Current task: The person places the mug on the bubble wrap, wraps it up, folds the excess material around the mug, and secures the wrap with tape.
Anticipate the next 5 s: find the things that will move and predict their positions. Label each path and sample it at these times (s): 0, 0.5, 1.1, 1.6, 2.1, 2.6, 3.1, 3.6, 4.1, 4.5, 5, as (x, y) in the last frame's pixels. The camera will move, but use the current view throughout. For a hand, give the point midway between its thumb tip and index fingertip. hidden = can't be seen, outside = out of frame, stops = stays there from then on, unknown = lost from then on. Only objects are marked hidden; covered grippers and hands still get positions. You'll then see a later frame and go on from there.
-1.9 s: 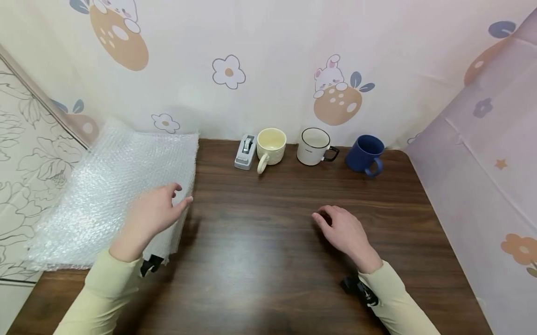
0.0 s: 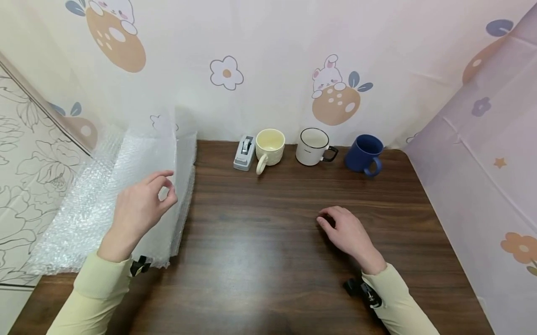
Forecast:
bubble wrap sheet: (143, 167) (167, 169) (215, 181) (273, 204) (273, 230) (273, 232) (278, 232) (275, 231) stops
left hand: (174, 190) (195, 194) (235, 227) (261, 270) (263, 291) (259, 291) (255, 270) (240, 219) (241, 215) (246, 207) (247, 222)
right hand: (327, 217) (328, 218) (329, 218) (351, 199) (355, 208) (353, 220) (357, 220) (357, 220) (357, 221) (357, 221) (365, 211)

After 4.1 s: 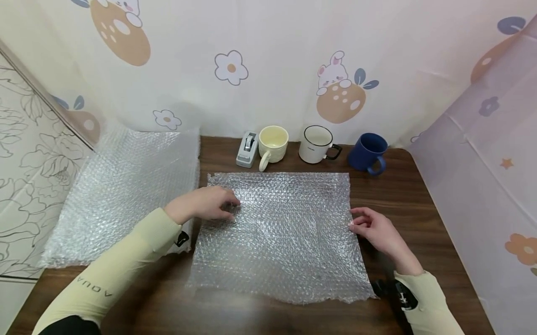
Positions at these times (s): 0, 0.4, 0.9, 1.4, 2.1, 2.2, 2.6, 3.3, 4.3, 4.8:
dark blue mug: (368, 152) (368, 152) (368, 152) (368, 152) (368, 152) (369, 153) (369, 157) (345, 163) (290, 200) (276, 210)
right hand: (359, 220) (359, 220) (367, 210) (394, 169) (388, 162) (388, 162) (393, 167) (375, 175) (325, 207) (310, 217)

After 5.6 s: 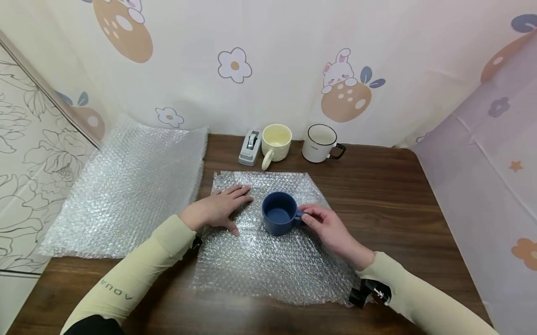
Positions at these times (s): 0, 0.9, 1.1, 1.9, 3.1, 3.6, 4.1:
left hand: (254, 216) (287, 214) (288, 214) (289, 214) (283, 215) stops
right hand: (310, 220) (326, 204) (335, 202) (340, 183) (299, 220) (302, 219) (296, 224)

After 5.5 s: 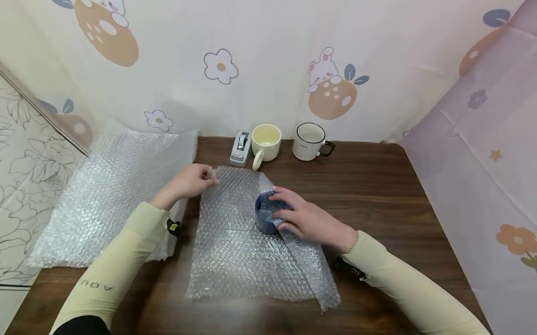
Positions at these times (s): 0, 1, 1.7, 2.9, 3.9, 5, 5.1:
left hand: (221, 183) (269, 209) (268, 222) (251, 219) (229, 236) (225, 253) (225, 253)

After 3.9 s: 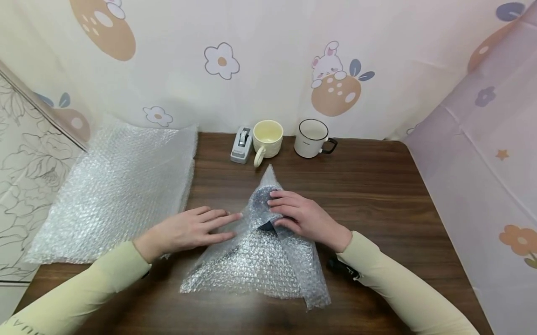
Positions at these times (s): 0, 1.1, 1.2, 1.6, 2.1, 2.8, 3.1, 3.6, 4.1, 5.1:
bubble wrap sheet: (264, 243) (265, 243) (265, 243) (267, 241) (282, 238) (279, 233) (279, 232) (279, 233) stops
left hand: (230, 235) (226, 252) (226, 252) (232, 240) (254, 205) (261, 196) (268, 191) (274, 191) (274, 194) (272, 218)

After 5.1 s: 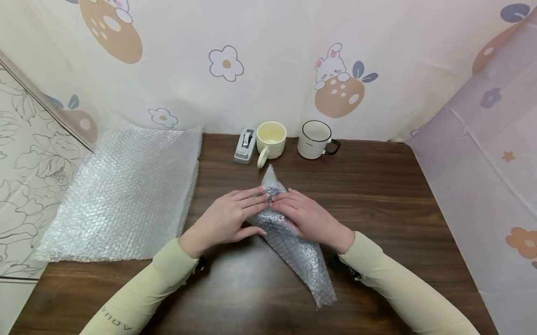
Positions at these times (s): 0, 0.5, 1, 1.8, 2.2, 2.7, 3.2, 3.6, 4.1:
bubble wrap sheet: (285, 235) (287, 234) (290, 231) (278, 217) (274, 213) (273, 211) (276, 210) (275, 211) (271, 210)
left hand: (275, 219) (275, 219) (275, 218) (274, 219) (274, 216) (276, 208) (281, 215) (281, 214) (276, 208)
right hand: (284, 214) (304, 220) (330, 257) (303, 227) (296, 209) (297, 204) (293, 204) (286, 209) (283, 217)

